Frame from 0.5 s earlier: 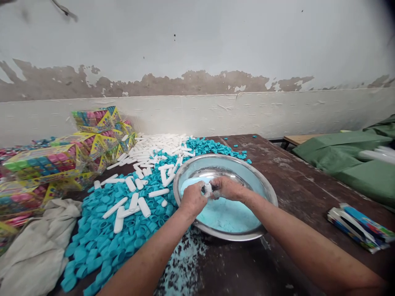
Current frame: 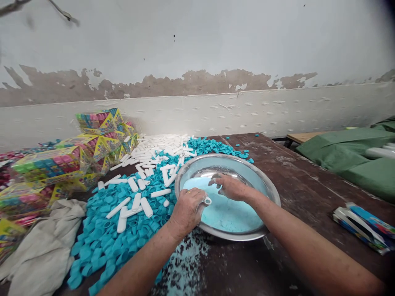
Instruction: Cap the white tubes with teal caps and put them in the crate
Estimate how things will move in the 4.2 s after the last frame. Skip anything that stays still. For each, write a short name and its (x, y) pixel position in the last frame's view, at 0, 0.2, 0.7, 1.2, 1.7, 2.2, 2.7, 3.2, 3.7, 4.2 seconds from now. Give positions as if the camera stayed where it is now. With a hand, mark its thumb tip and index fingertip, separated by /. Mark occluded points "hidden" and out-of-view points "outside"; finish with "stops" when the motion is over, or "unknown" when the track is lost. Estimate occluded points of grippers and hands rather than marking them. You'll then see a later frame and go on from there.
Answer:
white tube: (205, 201) (192, 197) (124, 278) (124, 286) (130, 285) (128, 287) (138, 282) (136, 288) (158, 292) (164, 267)
teal cap: hidden hidden hidden hidden (164, 262) (161, 258) (159, 255) (153, 265) (167, 283) (171, 264)
left hand: (206, 202)/(210, 200) (194, 199)/(196, 200) (128, 272)/(133, 273) (128, 281)/(134, 281) (134, 285)/(141, 286) (130, 287)/(137, 283) (141, 280)/(149, 273) (138, 287)/(148, 284) outside (162, 269)/(161, 265)
right hand: (218, 191)/(213, 190) (217, 191)/(214, 192) (202, 223)/(200, 224) (175, 237)/(173, 236) (166, 254)/(171, 259) (167, 244)/(170, 246) (162, 260)/(159, 259) (157, 268)/(153, 267) (165, 288)/(171, 287) (169, 262)/(173, 266)

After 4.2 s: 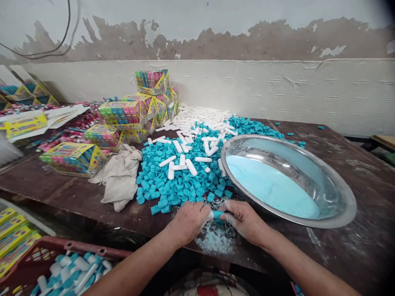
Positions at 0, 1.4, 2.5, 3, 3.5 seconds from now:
white tube: (209, 216) (197, 221) (183, 240) hidden hidden
teal cap: (218, 216) (205, 215) (193, 232) hidden hidden
left hand: (208, 217)/(206, 214) (202, 222)/(199, 219) (184, 243)/(179, 239) (136, 209)/(137, 200) (167, 174)/(169, 174)
right hand: (220, 214)/(223, 218) (222, 220)/(223, 222) (210, 238)/(207, 229) (221, 229)/(218, 221) unknown

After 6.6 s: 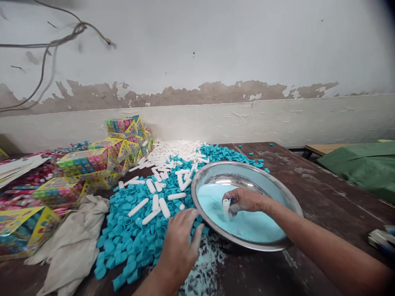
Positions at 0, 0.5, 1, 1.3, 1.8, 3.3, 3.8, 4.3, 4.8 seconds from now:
white tube: (226, 207) (230, 196) (198, 206) (140, 270) (142, 284) (131, 280) (140, 279) (156, 280) outside
teal cap: hidden hidden hidden hidden hidden hidden (173, 250) (178, 267) (188, 286)
left hand: (199, 227)/(200, 214) (228, 206)/(228, 203) (202, 213)/(202, 210) (150, 269)/(153, 271) (150, 287)/(153, 288) (138, 280)/(146, 284) (147, 276)/(155, 279) (162, 281)/(169, 279) outside
right hand: (232, 213)/(227, 212) (244, 202)/(236, 198) (239, 205)/(233, 203) (197, 263)/(188, 264) (177, 289)/(176, 289) (178, 250)/(177, 251) (173, 255)/(173, 249) (180, 269)/(173, 267) (188, 284)/(184, 291)

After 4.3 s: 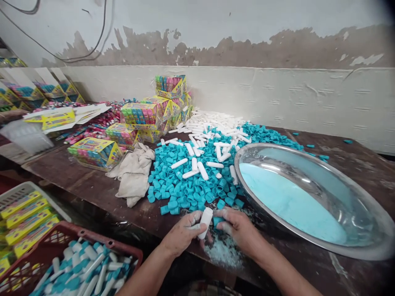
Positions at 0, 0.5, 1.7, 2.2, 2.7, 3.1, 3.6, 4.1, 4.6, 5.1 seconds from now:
white tube: (205, 223) (217, 244) (189, 221) (205, 236) (212, 240) (198, 232) (199, 230) (206, 236) (209, 239) (211, 242)
teal cap: (218, 221) (231, 240) (198, 214) (214, 233) (221, 235) (208, 226) (209, 224) (215, 232) (219, 235) (222, 239)
teal cap: hidden hidden (218, 225) (224, 229) (230, 232) (227, 229) (218, 224) hidden hidden hidden
left hand: (209, 226)/(211, 226) (221, 252)/(212, 255) (195, 226)/(187, 224) (210, 244)/(202, 237) (219, 253)/(208, 243) (209, 243)/(200, 241) (211, 240)/(202, 238) (211, 244)/(202, 238) (213, 247)/(205, 240) (213, 250)/(205, 244)
right hand: (220, 224)/(213, 219) (232, 238)/(226, 241) (219, 227)/(219, 225) (225, 227)/(228, 228) (232, 229)/(235, 234) (231, 228)/(231, 232) (221, 225)/(217, 220) (217, 230)/(222, 237) (223, 234)/(228, 242) (225, 236)/(230, 244)

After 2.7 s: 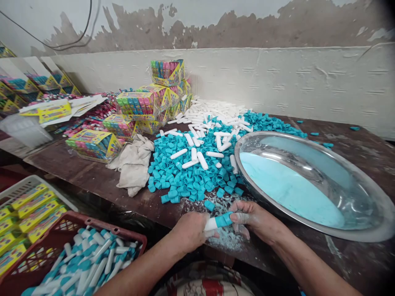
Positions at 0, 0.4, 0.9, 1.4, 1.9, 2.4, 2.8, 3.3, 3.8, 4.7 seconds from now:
white tube: (211, 225) (198, 219) (199, 216) (206, 222) (209, 225) (210, 228) (212, 226) (209, 229) (210, 228) (205, 234)
teal cap: (220, 221) (208, 213) (208, 210) (214, 218) (218, 221) (221, 224) (221, 223) (221, 227) (220, 225) (217, 235)
teal cap: (229, 218) (226, 215) (217, 211) hidden hidden hidden hidden hidden hidden hidden
left hand: (218, 237)/(208, 229) (209, 228)/(199, 226) (211, 225)/(201, 224) (210, 229)/(202, 224) (212, 232)/(205, 226) (212, 235)/(205, 229) (211, 231)/(206, 226) (208, 235)/(202, 232) (211, 235)/(204, 232) (207, 236)/(202, 235)
right hand: (231, 215)/(234, 220) (230, 214)/(229, 218) (220, 211)/(216, 207) (216, 216)/(221, 222) (222, 220)/(226, 227) (224, 222)/(228, 229) (223, 220)/(229, 231) (231, 218)/(240, 231) (222, 219)/(234, 235) (223, 236)/(231, 248)

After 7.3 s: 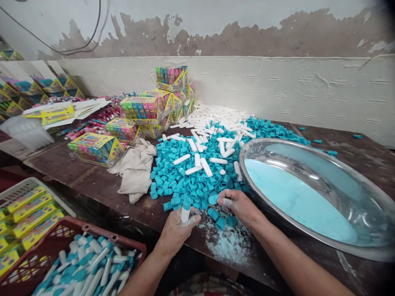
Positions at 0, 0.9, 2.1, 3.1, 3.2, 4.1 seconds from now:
white tube: (185, 215) (202, 224) (184, 226) (187, 212) (189, 215) (187, 246)
teal cap: (186, 204) (212, 218) (193, 217) (189, 200) (194, 204) (199, 238)
teal cap: (214, 200) (234, 212) (220, 228) (203, 215) (204, 216) hidden
left hand: (201, 216)/(199, 215) (208, 226)/(204, 228) (195, 230)/(189, 232) (201, 215)/(199, 213) (204, 218)/(200, 217) (186, 253)/(181, 246)
right hand: (217, 200)/(220, 205) (233, 213)/(233, 214) (228, 225)/(226, 230) (205, 221)/(201, 214) (209, 217)/(206, 217) (210, 237)/(209, 226)

